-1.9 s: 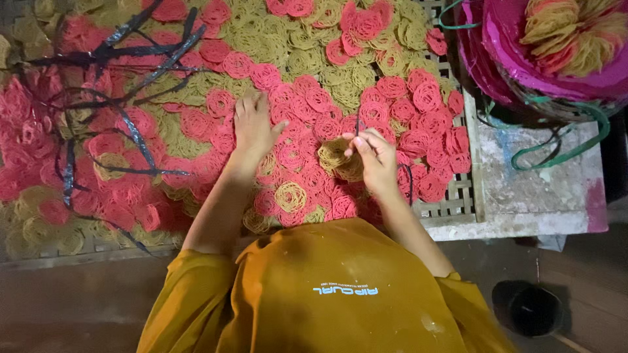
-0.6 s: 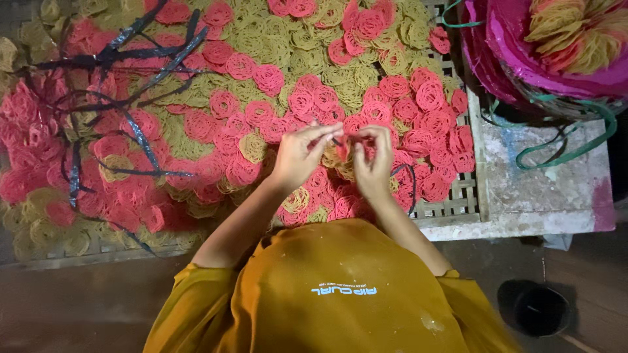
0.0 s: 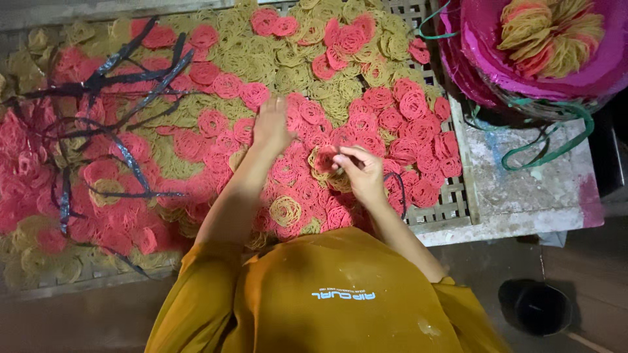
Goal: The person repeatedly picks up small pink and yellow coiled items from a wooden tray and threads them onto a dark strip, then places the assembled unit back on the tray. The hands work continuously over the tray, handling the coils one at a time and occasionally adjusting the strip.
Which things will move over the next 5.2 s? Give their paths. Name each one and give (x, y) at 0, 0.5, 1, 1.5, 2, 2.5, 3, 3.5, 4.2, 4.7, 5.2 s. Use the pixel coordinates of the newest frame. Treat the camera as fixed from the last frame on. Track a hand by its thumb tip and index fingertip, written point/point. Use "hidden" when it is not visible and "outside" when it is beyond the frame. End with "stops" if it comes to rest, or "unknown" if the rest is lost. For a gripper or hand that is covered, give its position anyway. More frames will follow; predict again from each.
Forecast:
pink coil: hidden (289, 141) (294, 140) (311, 145) (318, 148) (324, 151) (332, 158) (334, 158) hidden hidden hidden
yellow coil: hidden hidden hidden hidden hidden hidden hidden (330, 109) (312, 136) (317, 148) (325, 151)
left hand: (300, 129)/(282, 93) (281, 138)/(297, 119) (290, 138)/(307, 118) (304, 143)/(320, 122) (310, 147)/(317, 137) (312, 132)/(303, 125) (321, 118)/(334, 96) (319, 104)/(322, 94) (298, 141)/(301, 127) (313, 143)/(321, 136) (313, 121)/(308, 109)
right hand: (339, 159)/(336, 150) (325, 158)/(327, 156) (324, 158)/(327, 157) (321, 153)/(326, 154) (321, 156)/(328, 153) (337, 150)/(344, 148) (357, 149)/(346, 148) (355, 146)/(355, 141) (334, 148)/(335, 143) (325, 149)/(327, 144) (338, 158)/(333, 150)

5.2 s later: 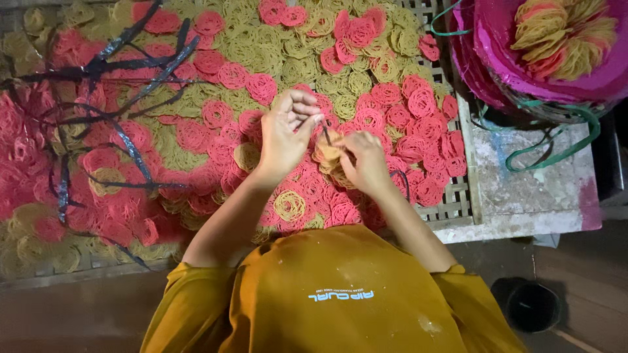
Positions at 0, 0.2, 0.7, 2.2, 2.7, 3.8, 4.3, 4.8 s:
yellow coil: hidden hidden hidden (329, 131) (335, 130) (327, 147) hidden hidden
yellow coil: hidden hidden hidden hidden hidden hidden (317, 117) (327, 127)
left hand: (319, 116)/(314, 103) (333, 117)/(332, 101) (344, 112)/(363, 92) (318, 134)/(328, 114) (326, 134)/(326, 117) (322, 86)/(330, 69) (306, 113)/(312, 107) (312, 129)/(325, 121)
right hand: (342, 153)/(337, 145) (352, 153)/(345, 134) (360, 132)/(354, 130) (338, 139)/(341, 136) (337, 141)/(341, 139) (350, 130)/(344, 125) (337, 131)/(340, 131) (334, 133)/(337, 134)

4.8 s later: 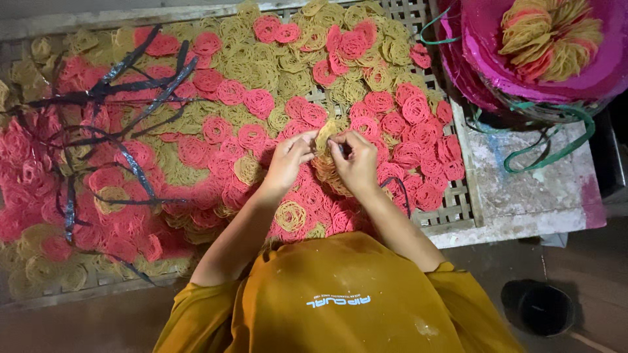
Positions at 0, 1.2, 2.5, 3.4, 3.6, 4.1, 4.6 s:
yellow coil: (325, 137) (329, 155) hidden hidden hidden hidden hidden
small stack of yellow coils: hidden hidden (282, 137) (283, 142) (289, 139) (295, 141) (305, 144)
left hand: (311, 140)/(323, 131) (304, 95)/(292, 63) (281, 134)/(282, 125) (275, 136)/(277, 123) (279, 138)/(282, 120) (292, 139)/(294, 123) (295, 142)/(300, 131)
right hand: (332, 143)/(335, 144) (348, 131)/(341, 135) (338, 137)/(338, 136) (305, 118)/(306, 121) (315, 145)/(317, 143) (313, 149)/(317, 146) (311, 151)/(315, 149)

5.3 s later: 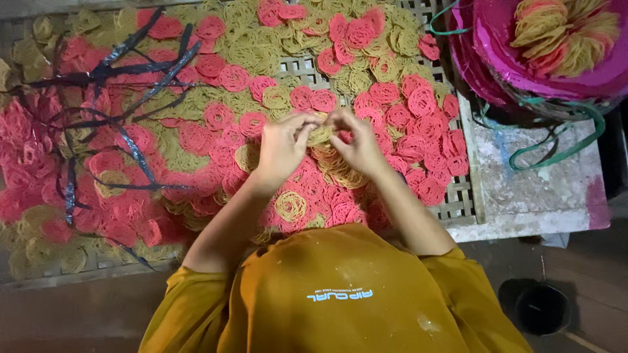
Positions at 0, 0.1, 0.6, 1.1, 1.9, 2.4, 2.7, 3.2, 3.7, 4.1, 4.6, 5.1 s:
dark strip with threaded coils: (339, 165) (338, 163) (335, 161) (324, 157) (329, 159) (329, 156) (328, 156) (322, 156) (329, 160) (323, 155) (323, 155) (330, 154)
small stack of yellow coils: (320, 133) (320, 132) (319, 145) (311, 146) hidden hidden hidden hidden hidden hidden hidden hidden
yellow coil: (276, 97) (276, 97) (276, 97) (276, 97) (276, 97) (281, 94) (292, 107) (308, 122) (312, 140) (311, 139) (311, 142) hidden
left hand: (311, 125)/(321, 118) (307, 118)/(318, 112) (312, 129)/(313, 97) (295, 125)/(309, 127) (306, 132)/(314, 136) (283, 93)/(286, 74) (286, 95)/(294, 88) (302, 118)/(313, 105) (294, 118)/(302, 107) (270, 109)/(276, 101) (275, 112)/(283, 107) (269, 93)/(266, 77)
right hand: (329, 134)/(327, 122) (335, 133)/(330, 122) (320, 117)/(314, 115) (344, 151)/(328, 144) (326, 134)/(320, 112) (330, 118)/(328, 116) (329, 127)/(330, 126) (319, 130)/(324, 127) (346, 134)/(338, 126) (345, 156)/(327, 149) (342, 147)/(317, 135) (329, 122)/(323, 120)

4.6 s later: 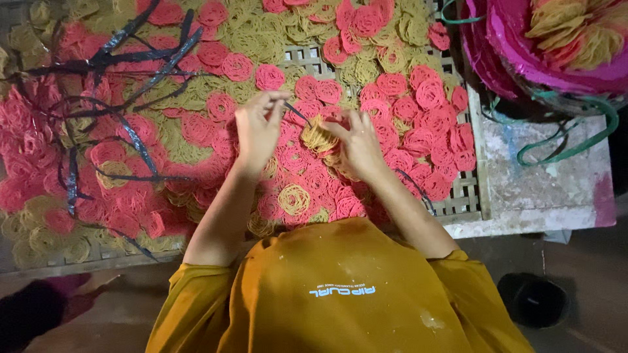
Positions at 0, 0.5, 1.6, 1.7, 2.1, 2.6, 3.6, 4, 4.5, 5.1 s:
yellow coil: hidden hidden (296, 112) (307, 117) (314, 121) (320, 133) hidden hidden hidden hidden
yellow coil: hidden hidden hidden hidden hidden hidden (301, 104) (307, 106) (314, 114) (315, 119)
left hand: (279, 102)/(287, 97) (272, 82)/(270, 65) (282, 117)/(289, 104) (295, 124)/(304, 111) (303, 113)/(311, 106) (283, 102)/(304, 75) (290, 112)/(288, 96) (295, 113)/(297, 95) (304, 114)/(310, 108) (312, 119)/(312, 114)
right hand: (346, 139)/(321, 126) (334, 113)/(328, 111) (315, 124)/(319, 123) (315, 125)/(319, 124) (332, 116)/(329, 104) (329, 116)/(325, 114) (319, 124)/(325, 123) (320, 123)/(326, 123) (319, 123)/(322, 123) (320, 126)/(321, 124)

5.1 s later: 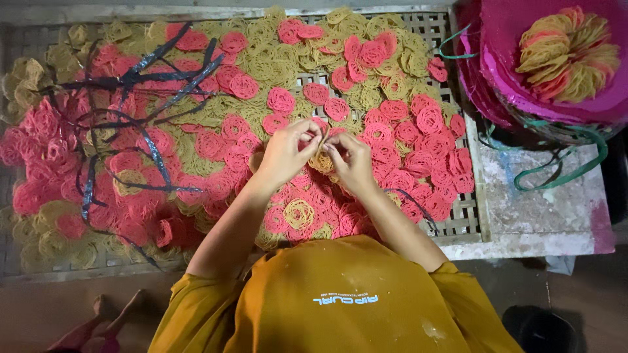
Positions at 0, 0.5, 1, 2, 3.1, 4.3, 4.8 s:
yellow coil: (322, 140) (325, 143) (316, 156) hidden hidden hidden hidden
left hand: (319, 139)/(319, 135) (321, 142)/(321, 137) (314, 127)/(309, 116) (297, 133)/(311, 131) (297, 134)/(313, 131) (280, 113)/(281, 102) (271, 118)/(276, 104)
right hand: (326, 147)/(327, 145) (324, 145)/(332, 136) (322, 143)/(321, 136) (338, 174)/(333, 154) (335, 171)/(326, 151) (327, 140)/(329, 140) (317, 143)/(322, 143)

